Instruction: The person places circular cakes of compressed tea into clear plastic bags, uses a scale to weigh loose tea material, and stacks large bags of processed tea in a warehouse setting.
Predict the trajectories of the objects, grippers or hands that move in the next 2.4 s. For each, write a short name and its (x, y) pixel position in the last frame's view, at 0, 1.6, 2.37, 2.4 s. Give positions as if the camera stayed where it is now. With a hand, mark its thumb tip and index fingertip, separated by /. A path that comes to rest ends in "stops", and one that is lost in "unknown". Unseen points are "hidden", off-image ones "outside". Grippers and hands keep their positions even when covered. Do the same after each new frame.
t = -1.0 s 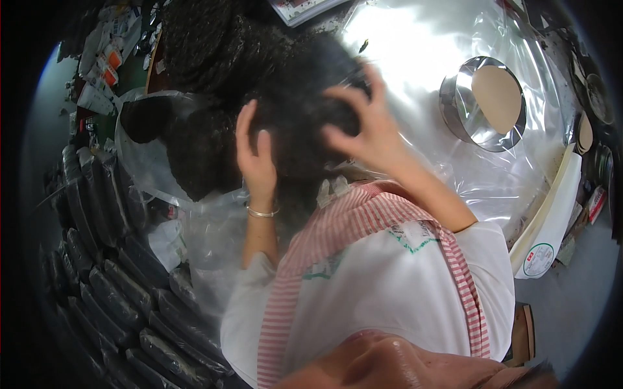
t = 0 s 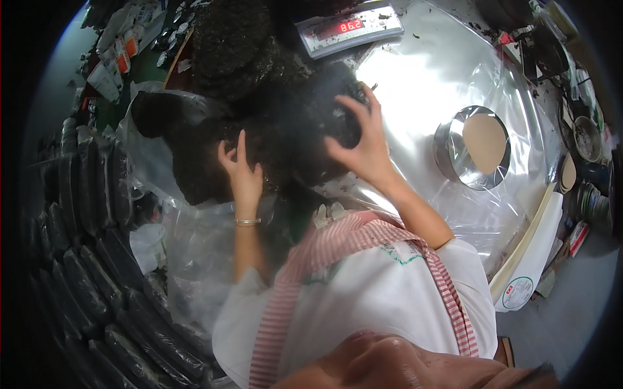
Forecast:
dark round compressed tea cake: (317, 122) outside (239, 14) (235, 13)
left hand: (260, 164)/(242, 133) (180, 54)/(157, 30) (216, 104)/(208, 63) (215, 105)/(208, 64)
right hand: (332, 142)/(344, 100) outside (254, 3)/outside (252, 3)/outside

